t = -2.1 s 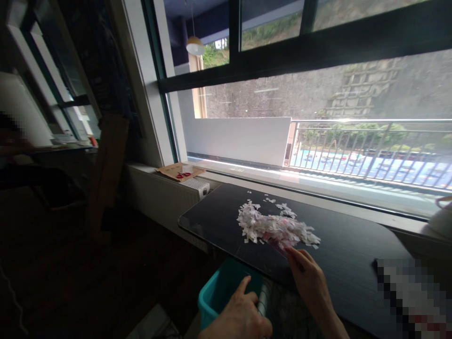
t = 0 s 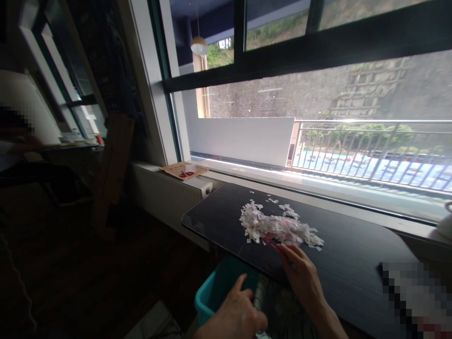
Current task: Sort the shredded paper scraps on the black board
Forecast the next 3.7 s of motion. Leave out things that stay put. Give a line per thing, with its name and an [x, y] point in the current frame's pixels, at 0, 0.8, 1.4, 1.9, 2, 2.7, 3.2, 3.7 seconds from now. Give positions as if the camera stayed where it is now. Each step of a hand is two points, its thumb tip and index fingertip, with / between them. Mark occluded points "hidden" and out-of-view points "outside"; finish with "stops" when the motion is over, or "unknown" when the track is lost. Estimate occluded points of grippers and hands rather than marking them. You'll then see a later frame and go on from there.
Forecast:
pink transparent protractor: [274, 244] [277, 245] [265, 253] [261, 261] [263, 260] [281, 241] [285, 242] [286, 247]
teal plastic bin: [226, 293] [226, 294] [226, 293] [227, 292] [227, 293] [212, 288] [209, 287] [214, 281]
white cloth with black stripes: [276, 310] [277, 311] [277, 310] [278, 311] [278, 312] [268, 304] [266, 304] [271, 305]
left hand: [253, 336]/[252, 335] [254, 338]/[253, 337] [255, 338]/[253, 335] [254, 336]/[253, 336] [253, 336]/[253, 336] [243, 327]/[239, 324] [242, 324]/[239, 322] [242, 319]/[236, 319]
right hand: [281, 252]/[274, 247] [284, 254]/[278, 249] [278, 258]/[271, 254] [273, 264]/[265, 262] [273, 263]/[267, 262] [291, 253]/[285, 245] [293, 252]/[288, 246] [296, 257]/[289, 251]

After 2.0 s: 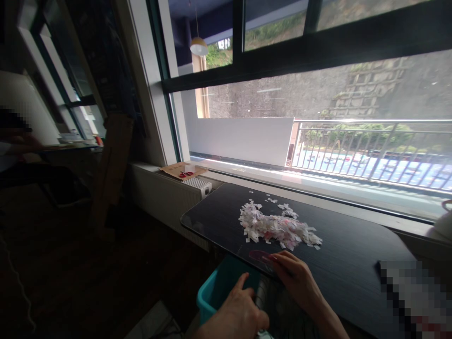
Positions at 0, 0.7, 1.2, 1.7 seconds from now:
pink transparent protractor: [262, 260] [280, 241] [284, 242] [285, 247]
teal plastic bin: [227, 292] [211, 288] [209, 286] [214, 280]
white cloth with black stripes: [278, 311] [267, 304] [266, 303] [271, 304]
left hand: [253, 335]/[253, 335] [243, 326]/[239, 323] [242, 323]/[239, 321] [242, 318]/[236, 318]
right hand: [273, 262]/[266, 261] [291, 252]/[285, 245] [293, 252]/[288, 246] [295, 257]/[288, 251]

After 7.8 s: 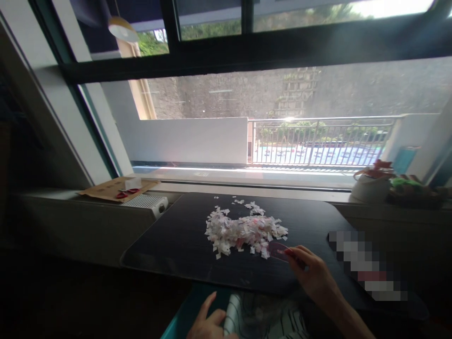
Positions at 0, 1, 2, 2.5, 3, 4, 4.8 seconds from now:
pink transparent protractor: [278, 251] [283, 251] [275, 266] [269, 277] [271, 279] [277, 279] [276, 264]
teal plastic bin: hidden [195, 320] [199, 330] [244, 329] [241, 330] [236, 330] [202, 330]
white cloth with black stripes: hidden [270, 327] [279, 332] [308, 338] outside [308, 338] [284, 331]
small clump of white paper scraps: [265, 252] [266, 256] [267, 260] [268, 260] [268, 260] [268, 260] [263, 265]
right hand: [286, 255]/[282, 257] [293, 256]/[288, 255] [286, 270]/[280, 271] [281, 279]/[275, 282] [284, 282]/[277, 286] [288, 278]/[283, 285] [287, 267]/[281, 270]

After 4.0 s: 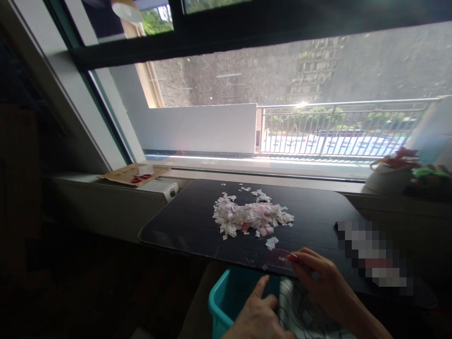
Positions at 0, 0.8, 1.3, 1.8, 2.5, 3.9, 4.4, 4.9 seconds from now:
pink transparent protractor: [280, 260] [279, 247] [290, 237] [290, 240] [292, 234] hidden hidden [291, 248]
teal plastic bin: [240, 300] [209, 297] [204, 293] [202, 293] [202, 293] hidden hidden [204, 288]
white cloth with black stripes: [307, 313] [284, 305] [278, 303] [277, 303] [277, 303] hidden hidden [273, 296]
small clump of white paper scraps: [272, 243] [267, 247] [264, 251] stops
left hand: [287, 332]/[281, 337] [254, 329]/[248, 330] [250, 327]/[245, 326] [246, 323]/[243, 324] [247, 320]/[240, 322] unknown
right hand: [291, 260]/[286, 266] [290, 251]/[284, 253] [299, 243]/[293, 242] [300, 243]/[295, 243] [301, 237]/[297, 235] unknown

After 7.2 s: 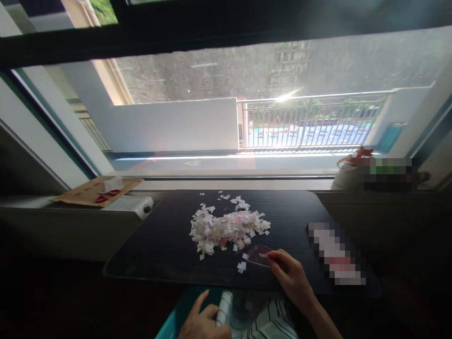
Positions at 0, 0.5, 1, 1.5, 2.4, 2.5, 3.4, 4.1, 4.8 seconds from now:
pink transparent protractor: [260, 255] [259, 263] [263, 254] [267, 275] [268, 277] [267, 279] [267, 252] [272, 257] [277, 271]
white cloth with black stripes: hidden [255, 324] [255, 327] [256, 332] [260, 335] [261, 335] [259, 336] [259, 337] outside
small clump of white paper scraps: [242, 266] [242, 266] [242, 266] [242, 266] [242, 266] [242, 266] [253, 256] [253, 262] [255, 268]
right hand: [269, 259]/[266, 260] [268, 265]/[265, 266] [270, 258]/[267, 257] [277, 275]/[274, 278] [279, 281]/[277, 283] [279, 282]/[277, 285] [274, 256]/[272, 255] [281, 259]/[280, 258] [286, 275]/[284, 276]

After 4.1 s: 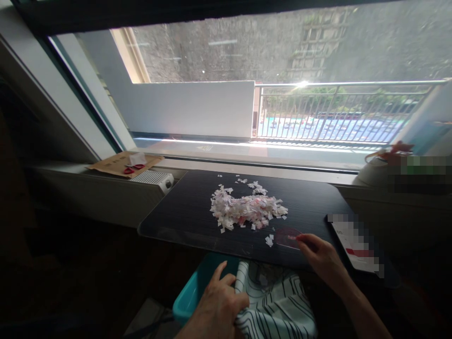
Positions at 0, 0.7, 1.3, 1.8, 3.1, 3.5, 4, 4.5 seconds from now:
pink transparent protractor: [288, 238] [293, 250] [285, 245] [282, 239] [295, 246] [294, 245] [303, 248] [306, 245]
teal plastic bin: [203, 287] [207, 288] [209, 288] [209, 287] [210, 291] [212, 291] [204, 303] [100, 335]
white cloth with black stripes: [274, 300] [278, 303] [281, 303] [281, 303] [282, 306] [282, 306] [278, 312] [214, 325]
left hand: [243, 327]/[238, 325] [246, 331]/[242, 325] [250, 332]/[245, 325] [251, 330]/[246, 324] [251, 333]/[248, 324] outside/[247, 331] outside outside
right hand: [298, 240]/[295, 240] [303, 254]/[299, 255] [294, 246]/[291, 247] [292, 242]/[289, 243] [306, 251]/[301, 253] [304, 251]/[300, 252] [315, 255]/[309, 254] [321, 259]/[313, 252]

